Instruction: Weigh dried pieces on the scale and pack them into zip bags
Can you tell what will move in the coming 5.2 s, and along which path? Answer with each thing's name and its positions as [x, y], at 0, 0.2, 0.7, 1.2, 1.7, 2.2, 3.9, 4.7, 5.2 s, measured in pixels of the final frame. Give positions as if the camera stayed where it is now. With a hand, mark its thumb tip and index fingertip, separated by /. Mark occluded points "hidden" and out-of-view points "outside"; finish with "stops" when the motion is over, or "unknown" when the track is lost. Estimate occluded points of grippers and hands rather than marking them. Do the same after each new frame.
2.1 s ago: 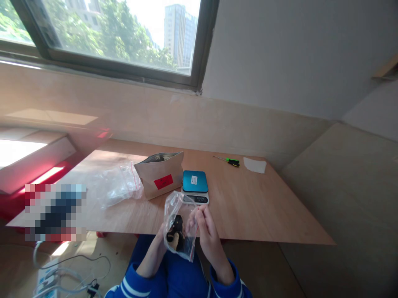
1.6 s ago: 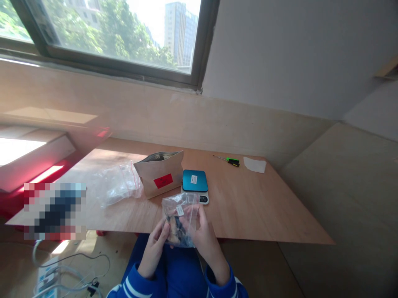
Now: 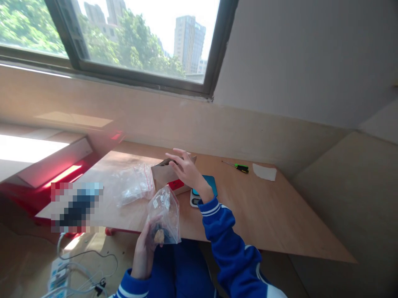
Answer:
clear zip bag: [164, 216] [165, 216] [167, 207] [174, 217] [158, 210] [137, 211] [138, 183] [140, 179] [140, 179]
small bunch of dried slices: [159, 235] [160, 234] [164, 227] [168, 228] [181, 199] [175, 155] hidden hidden hidden
left hand: [150, 222]/[160, 216] [151, 221]/[160, 215] [157, 213]/[161, 204] [163, 215]/[165, 209] [141, 213]/[147, 203] [122, 217]/[130, 207] [128, 182]/[122, 174] [115, 181]/[119, 175] [100, 196]/[74, 200]
right hand: [172, 162]/[166, 158] [172, 163]/[167, 166] [182, 205]/[175, 210] [166, 235]/[161, 216] [184, 201]/[189, 198] [181, 156]/[180, 157] [189, 155]/[184, 157] [233, 200]/[230, 195] [237, 213]/[235, 208]

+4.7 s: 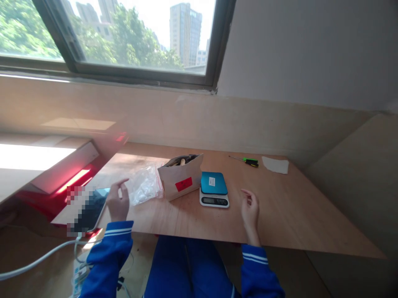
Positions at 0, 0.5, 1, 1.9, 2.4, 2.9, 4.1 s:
left hand: [123, 185]/[126, 178] [110, 200]/[86, 205] [110, 196]/[90, 194] [147, 199]/[145, 191] [146, 198]/[145, 191] [146, 199]/[145, 191] [164, 178]/[160, 164]
right hand: [245, 197]/[241, 192] [250, 210]/[247, 205] [246, 208]/[243, 205] [245, 209]/[242, 206] [244, 206]/[242, 206] [245, 208]/[242, 207] [229, 202]/[222, 198]

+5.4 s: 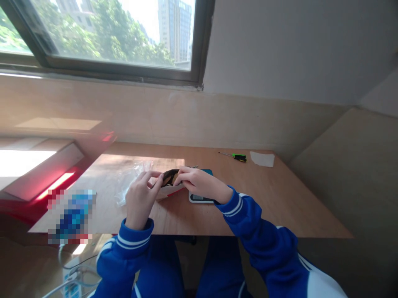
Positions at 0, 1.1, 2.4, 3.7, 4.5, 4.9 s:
brown paper pouch with red label: [170, 185] [169, 184] [166, 171] [163, 172] [165, 170] [167, 171]
narrow dark dried slice: hidden hidden [260, 229] [260, 229] [257, 227] [218, 184]
left hand: [163, 176]/[162, 176] [165, 173]/[163, 175] [155, 159]/[157, 154] [150, 184]/[149, 178] [150, 180]/[147, 174] [150, 202]/[148, 194]
right hand: [182, 181]/[173, 188] [174, 181]/[175, 175] [231, 190]/[232, 188] [220, 198]/[215, 195] [255, 230]/[256, 226] [218, 185]/[217, 183]

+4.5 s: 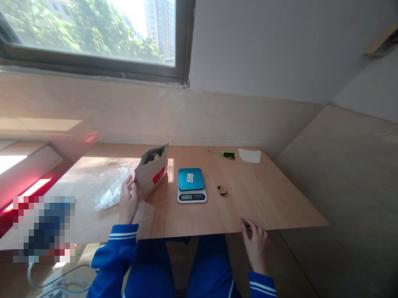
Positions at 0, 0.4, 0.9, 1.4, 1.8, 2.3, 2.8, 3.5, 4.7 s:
brown paper pouch with red label: [152, 171] [153, 172] [153, 172] [153, 172] [153, 172] [153, 172] [153, 172] [157, 169] [157, 179]
round dark-rimmed dried slice: [222, 190] [222, 190] [222, 190] [222, 190] [222, 190] [218, 187] [199, 174] hidden hidden
narrow dark dried slice: [245, 223] [207, 182] [193, 182] stops
left hand: [136, 182]/[132, 175] [135, 205]/[133, 197] [125, 230]/[128, 225] [134, 218]/[139, 220] stops
right hand: [243, 226]/[244, 221] [207, 184]/[206, 182] [214, 191]/[213, 186] [230, 206]/[227, 202] [229, 204]/[228, 200] [220, 189]/[218, 185] [204, 177]/[201, 172] [168, 168]/[152, 165] [166, 187]/[162, 181]

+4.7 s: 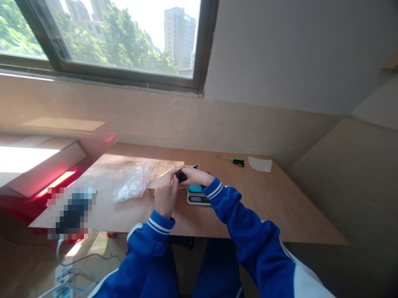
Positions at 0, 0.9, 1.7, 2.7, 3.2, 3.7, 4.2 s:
brown paper pouch with red label: [170, 179] [172, 172] [171, 173] [174, 172] [167, 169] [171, 167] [171, 167]
few tan dried slices: hidden [202, 161] [196, 178] stops
left hand: [176, 177]/[177, 171] [162, 164]/[165, 162] [160, 164]/[163, 162] [165, 168]/[167, 165] [155, 153]/[159, 156] [161, 152]/[160, 152] [145, 173]/[144, 168]
right hand: [178, 187]/[175, 181] [203, 164]/[202, 158] [205, 179]/[204, 170] [176, 175]/[167, 178] [213, 175]/[206, 175] [213, 193]/[210, 190] [201, 185]/[201, 184]

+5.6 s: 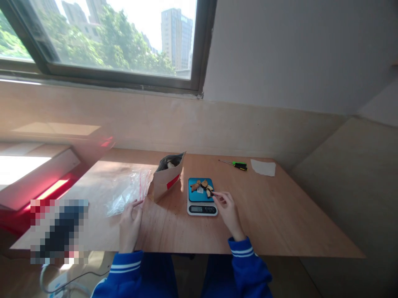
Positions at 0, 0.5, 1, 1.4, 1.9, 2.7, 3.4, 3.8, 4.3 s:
narrow dark dried slice: [210, 191] [201, 193] [200, 193] [200, 193] [200, 193] [200, 193] hidden hidden hidden
left hand: [141, 206]/[142, 202] [139, 208]/[142, 204] [141, 219]/[146, 218] [143, 219]/[147, 219] [144, 219]/[148, 219] [142, 205]/[143, 201] [169, 168]/[170, 164] stops
right hand: [214, 196]/[212, 194] [208, 195]/[205, 192] [237, 223]/[232, 221] [233, 226]/[227, 225] [232, 227]/[226, 226] [219, 208]/[214, 203] [201, 182]/[199, 182] [200, 180]/[197, 180] [205, 168]/[197, 167]

